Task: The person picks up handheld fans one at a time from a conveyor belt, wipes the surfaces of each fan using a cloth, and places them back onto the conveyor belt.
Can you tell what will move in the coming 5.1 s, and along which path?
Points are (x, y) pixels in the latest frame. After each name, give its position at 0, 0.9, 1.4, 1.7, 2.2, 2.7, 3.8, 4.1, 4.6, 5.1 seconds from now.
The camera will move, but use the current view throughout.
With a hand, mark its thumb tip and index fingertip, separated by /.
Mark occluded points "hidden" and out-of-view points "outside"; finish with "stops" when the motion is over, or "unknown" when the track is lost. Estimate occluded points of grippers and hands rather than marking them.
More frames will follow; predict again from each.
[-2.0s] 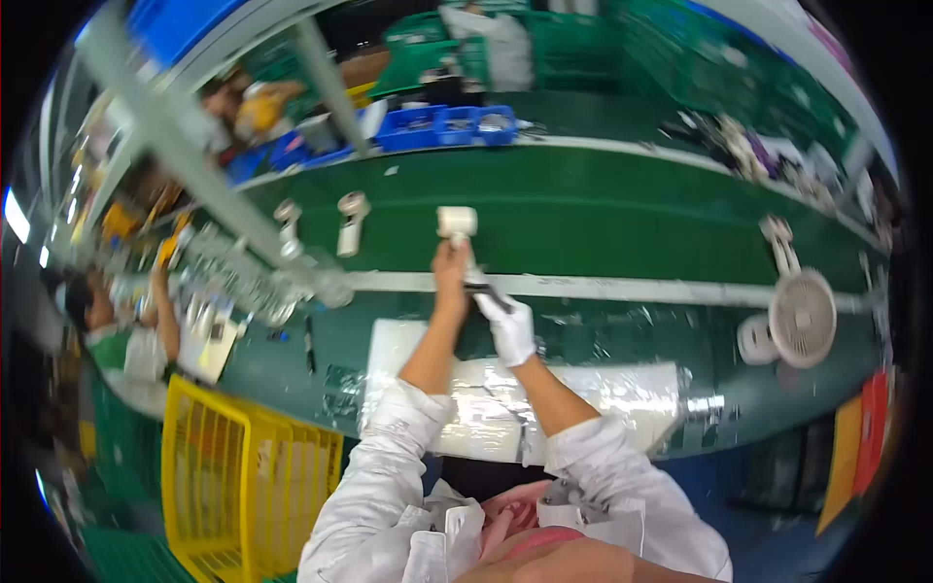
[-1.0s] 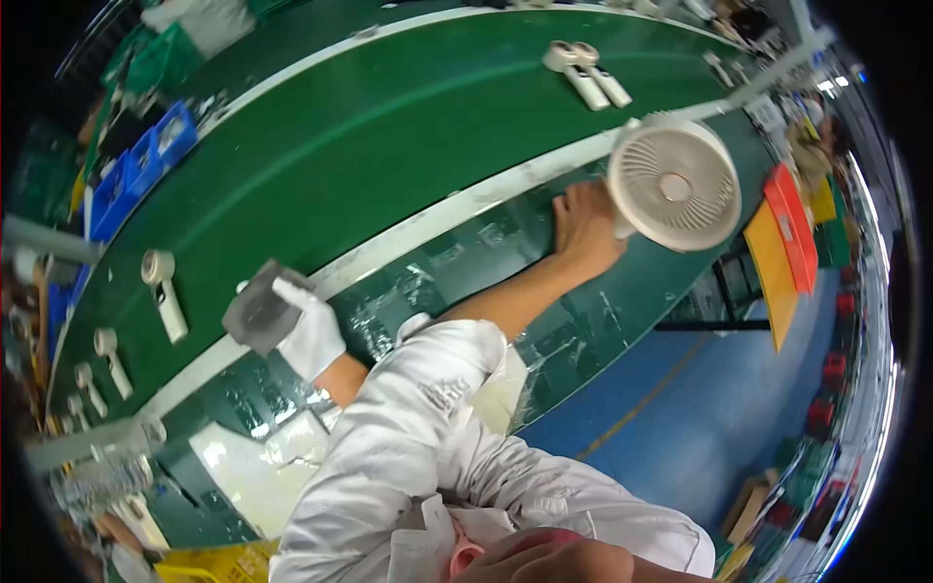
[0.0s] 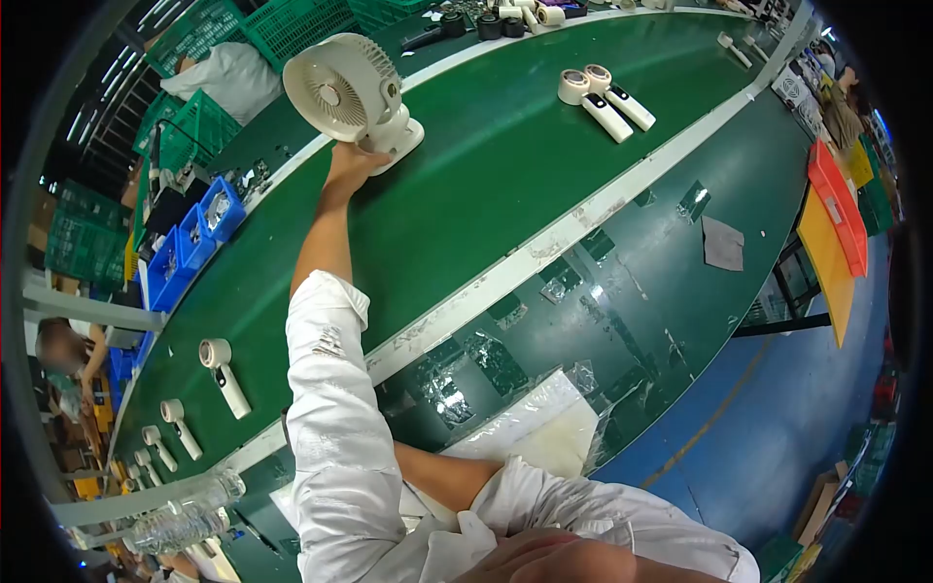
white handheld fan: (595, 106) (567, 112) (544, 124) (352, 303) (250, 454) (304, 447) (315, 445) (301, 463) (290, 443) (246, 467)
large white desk fan: (357, 105) (331, 119) stops
gray wiping cloth: hidden (308, 447) (312, 430) (311, 417) (332, 378) (336, 371) (319, 400) (295, 435) (330, 399) (291, 478)
left hand: (388, 157)/(371, 119) (615, 131)/(602, 125) (545, 161)/(502, 91) (398, 337)/(327, 262) (258, 458)/(238, 420) (315, 446)/(299, 403) (344, 454)/(299, 409) (328, 456)/(298, 428) (310, 430)/(305, 412) (249, 456)/(260, 442)
right hand: (332, 422)/(323, 418) (410, 427)/(401, 425) (373, 428)/(362, 425) (311, 396)/(302, 393) (337, 360)/(324, 350) (335, 369)/(332, 347) (317, 406)/(309, 392) (302, 440)/(280, 433) (335, 392)/(323, 375) (303, 491)/(288, 477)

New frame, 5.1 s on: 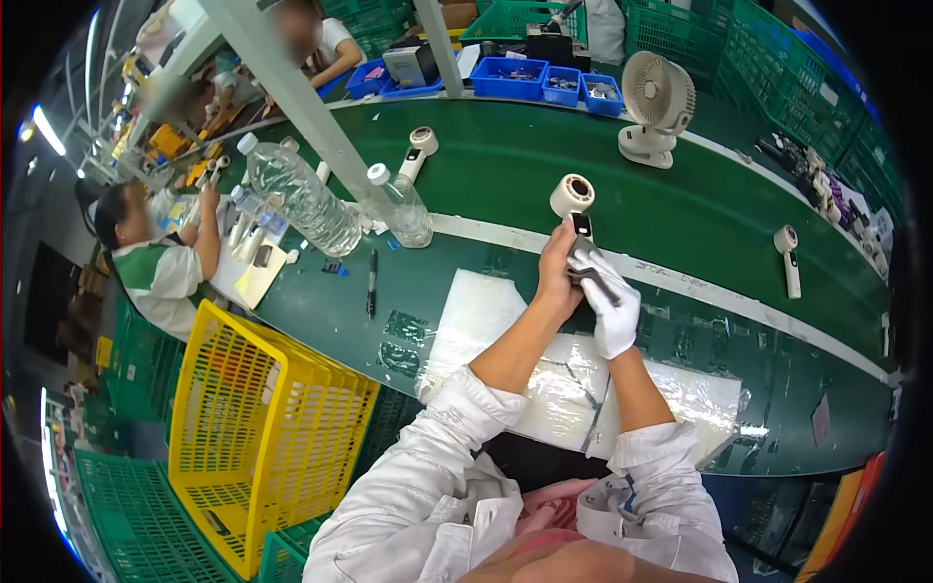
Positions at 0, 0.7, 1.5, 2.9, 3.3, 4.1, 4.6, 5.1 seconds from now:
white handheld fan: (579, 220) (560, 231) (494, 190) (405, 151) stops
white handheld fan: (789, 261) (789, 261) (789, 261) (789, 261) (767, 236) (658, 275) (616, 269) (612, 252)
gray wiping cloth: (589, 267) (596, 272) (600, 277) (641, 243) (650, 247) (664, 248) (624, 247) (665, 262)
left hand: (562, 221)/(579, 225) (564, 229)/(586, 224) (508, 207)/(511, 183) (712, 235)/(720, 229) (760, 257)/(736, 238) (630, 279)/(626, 251) (618, 283)/(620, 258) (618, 285)/(605, 230)
right hand: (585, 284)/(582, 264) (592, 275)/(587, 256) (616, 265)/(603, 259) (664, 240)/(662, 229) (659, 238)/(650, 225) (672, 239)/(666, 228) (618, 255)/(620, 231) (672, 255)/(669, 241)

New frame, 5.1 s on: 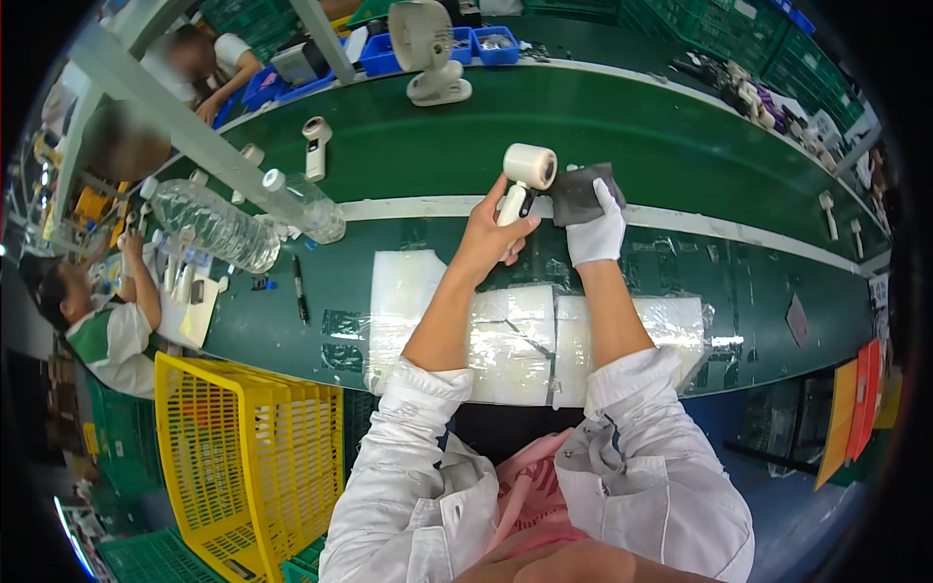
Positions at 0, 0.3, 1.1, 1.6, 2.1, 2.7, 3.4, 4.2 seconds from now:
white handheld fan: (519, 195) (536, 222) (481, 186) (458, 184) (456, 180) (431, 162) (416, 135) (416, 135)
gray wiping cloth: (585, 194) (550, 195) (498, 224) (544, 220) (501, 233) (523, 220) (519, 219) (540, 201)
left hand: (538, 228)/(514, 176) (548, 250)/(531, 193) (463, 191)/(502, 180) (460, 182)/(460, 174) (446, 181)/(470, 168) (428, 174)/(426, 161) (392, 176)/(426, 176) (413, 174)/(425, 170)
right hand: (590, 185)/(585, 171) (546, 195)/(542, 178) (498, 224)/(490, 202) (555, 206)/(542, 199) (491, 234)/(485, 216) (522, 211)/(515, 210) (518, 208)/(512, 198) (573, 181)/(551, 174)

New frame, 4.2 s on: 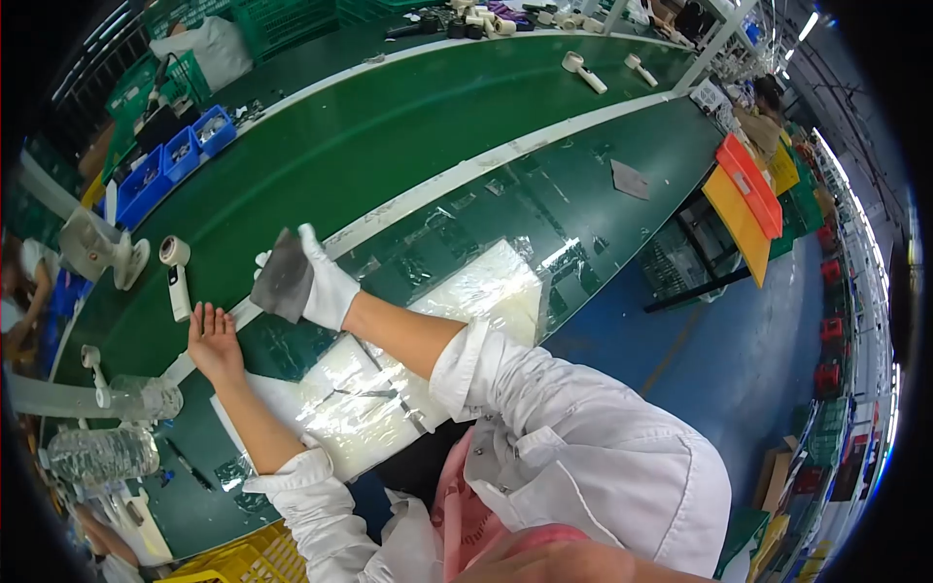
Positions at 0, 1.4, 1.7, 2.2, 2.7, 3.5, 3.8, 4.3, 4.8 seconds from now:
gray wiping cloth: (283, 275) (291, 247) (290, 247) (299, 242) (293, 249) (298, 252) (302, 251) (300, 252) (293, 256)
left hand: (191, 314)/(200, 302) (360, 292)/(352, 297) (370, 294)/(362, 297) (359, 274)/(356, 275) (371, 398)/(349, 401) (328, 396)/(308, 401) (354, 370)/(344, 373) (356, 375)/(358, 372) (289, 400)/(302, 391)
right hand: (299, 236)/(278, 243) (325, 202)/(288, 214) (301, 223)/(286, 220) (304, 220)/(294, 216) (297, 230)/(284, 224) (298, 239)/(290, 228) (301, 247)/(296, 225) (295, 258)/(289, 231) (291, 252)/(284, 232)

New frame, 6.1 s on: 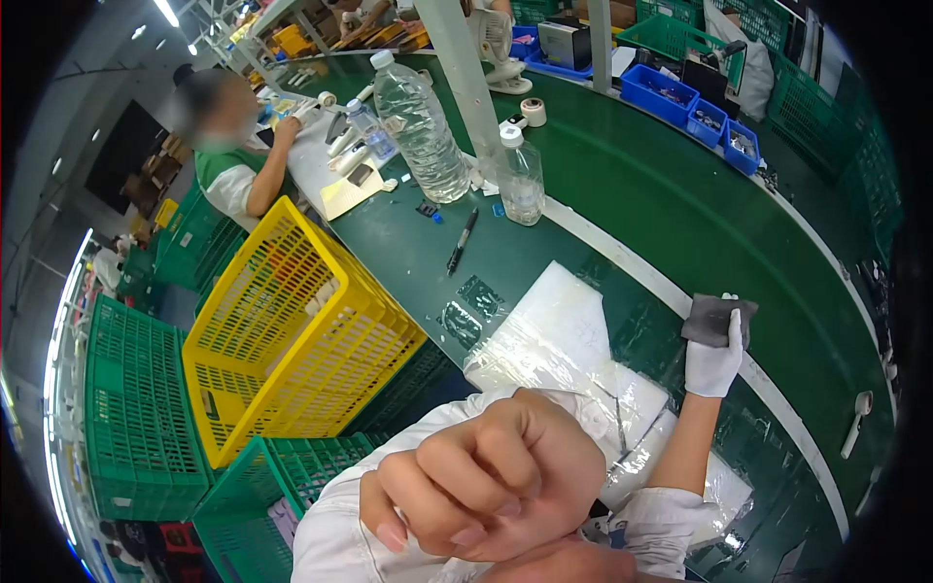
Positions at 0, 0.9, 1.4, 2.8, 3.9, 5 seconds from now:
left hand: (412, 546)/(395, 528) (444, 499)/(483, 485) (398, 470)/(436, 461) (492, 458)/(520, 445) outside/(494, 582) outside/(555, 565)

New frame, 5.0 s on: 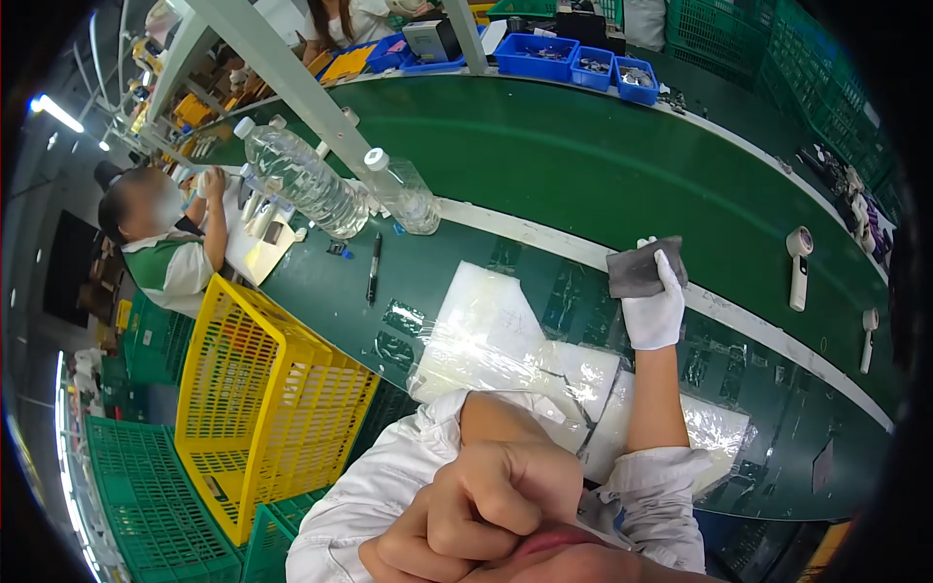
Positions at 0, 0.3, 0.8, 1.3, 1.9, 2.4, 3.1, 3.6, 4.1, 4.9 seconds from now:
white handheld fan: (799, 268) (799, 268) (799, 268) (799, 268) (799, 268) (771, 247) (757, 257) (637, 283) (621, 285) (645, 281)
gray wiping cloth: (644, 268) (644, 268) (643, 268) (644, 268) (650, 268) (643, 255) (645, 288) (692, 267) (650, 263) (695, 268)
left hand: outside/(446, 581) outside outside/(430, 552) outside/(519, 550) (627, 233)/(599, 301) (777, 252)/(755, 238) (742, 267)/(737, 240) (635, 310)/(632, 243) (631, 312)/(621, 248) (640, 311)/(631, 235)
right hand: (662, 262)/(656, 241) (655, 263)/(655, 241) (638, 272)/(659, 244) (630, 274)/(648, 248) (665, 258)/(662, 243) (664, 270)/(657, 250) (671, 259)/(667, 245) (684, 268)/(696, 254) (639, 270)/(640, 247) (716, 268)/(708, 245)

